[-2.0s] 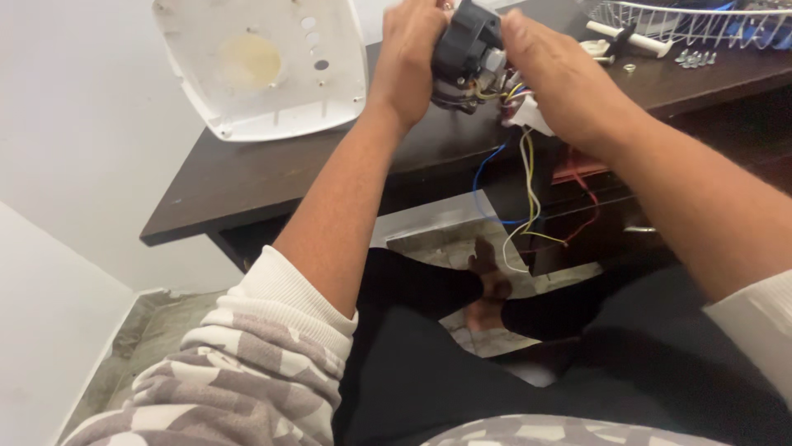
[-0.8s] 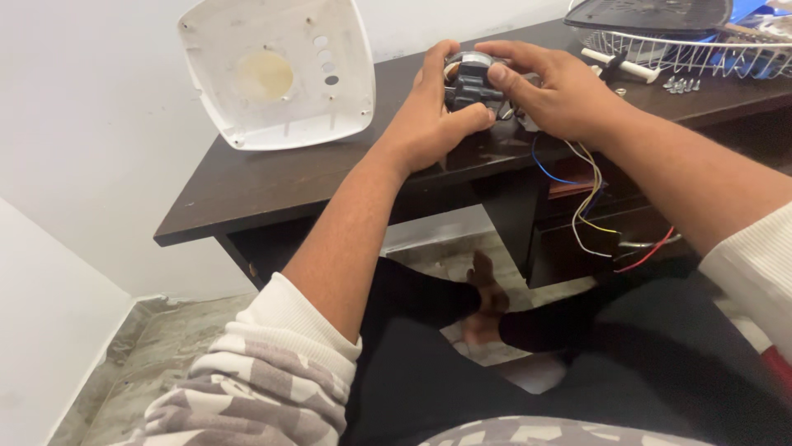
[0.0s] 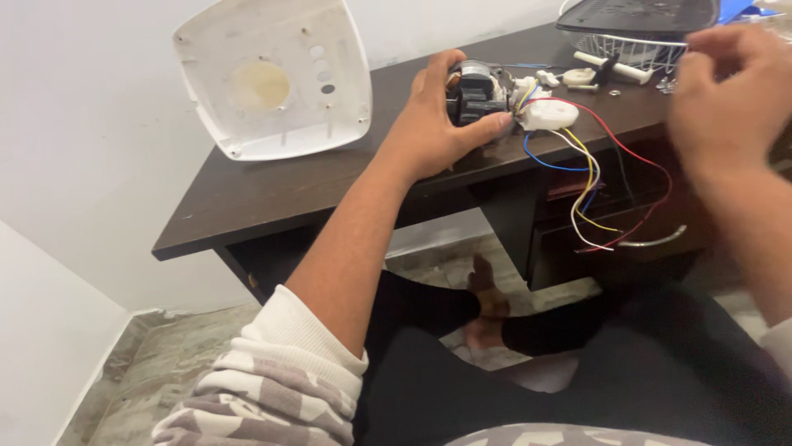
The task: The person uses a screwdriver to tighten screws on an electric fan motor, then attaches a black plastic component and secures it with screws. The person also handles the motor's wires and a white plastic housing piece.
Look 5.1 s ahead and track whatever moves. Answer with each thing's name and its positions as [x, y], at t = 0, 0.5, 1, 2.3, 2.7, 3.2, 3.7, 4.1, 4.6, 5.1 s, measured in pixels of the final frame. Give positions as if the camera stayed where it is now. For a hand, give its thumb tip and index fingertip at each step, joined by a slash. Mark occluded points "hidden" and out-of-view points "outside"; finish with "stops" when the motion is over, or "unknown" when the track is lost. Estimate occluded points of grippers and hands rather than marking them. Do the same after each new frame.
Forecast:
right hand: [706, 64]/[694, 46] [704, 89]/[689, 73] [707, 94]/[687, 84] [700, 90]/[683, 79] [710, 82]/[683, 82] [715, 83]/[698, 82] [710, 87]/[697, 81] [738, 93]/[731, 82] [710, 82]/[724, 85] [718, 87]/[733, 86]

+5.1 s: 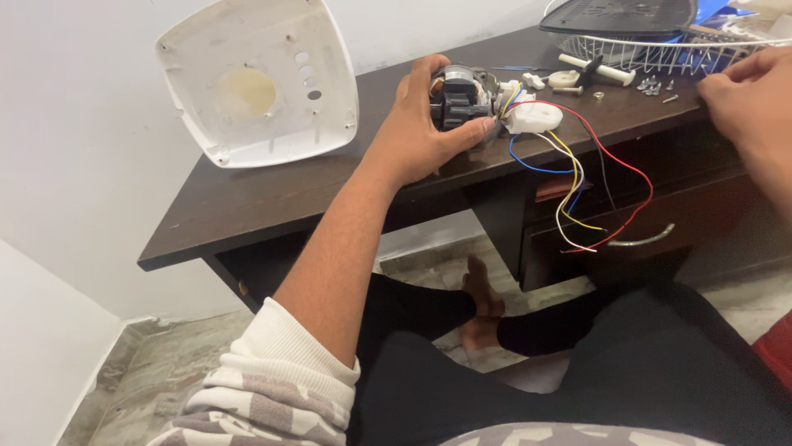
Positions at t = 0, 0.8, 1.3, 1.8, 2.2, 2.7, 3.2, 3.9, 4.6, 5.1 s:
right hand: [708, 80]/[722, 79] [705, 67]/[710, 74] [689, 72]/[691, 84] [694, 72]/[695, 82] [714, 66]/[714, 69] [572, 80]/[567, 71] [485, 92]/[484, 88] [486, 87]/[487, 86] [491, 83]/[500, 96] [492, 85]/[503, 85]

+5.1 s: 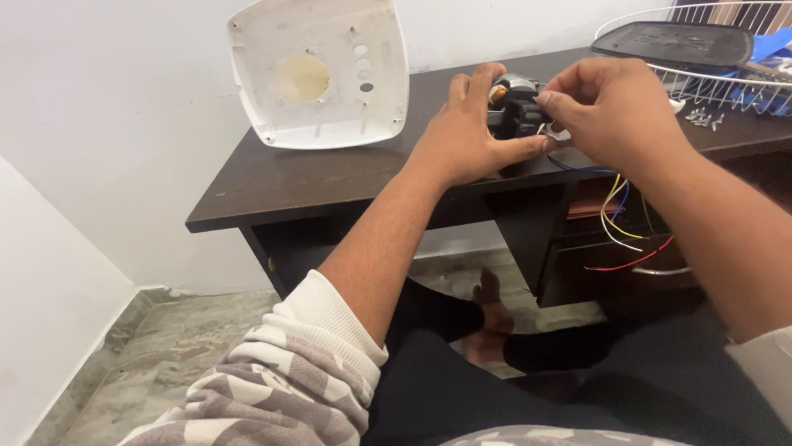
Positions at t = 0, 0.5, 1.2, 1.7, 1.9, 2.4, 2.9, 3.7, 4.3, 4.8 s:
green screwdriver: hidden hidden hidden hidden [594, 86] [600, 119] [587, 142] [576, 147] [575, 143] [574, 140]
left hand: [546, 152]/[499, 63] [545, 152]/[498, 64] [545, 148]/[493, 65] [549, 150]/[496, 64] [546, 150]/[494, 69] [553, 148]/[491, 74] [548, 162]/[504, 80] stops
right hand: [546, 98]/[555, 99] [542, 99]/[541, 104] [587, 87]/[564, 85] [595, 113]/[584, 112] [622, 82]/[618, 81] [625, 118]/[606, 134] [590, 150]/[596, 126] [589, 153]/[585, 139] [584, 151]/[586, 134] [581, 144]/[585, 131]

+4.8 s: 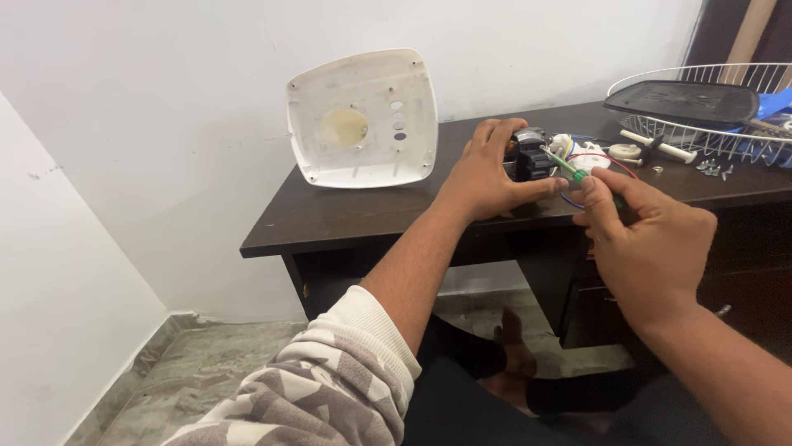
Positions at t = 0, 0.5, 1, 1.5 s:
right hand: [585, 181]/[589, 169] [586, 177]/[583, 168] [576, 184]/[605, 171] [585, 194]/[611, 177]

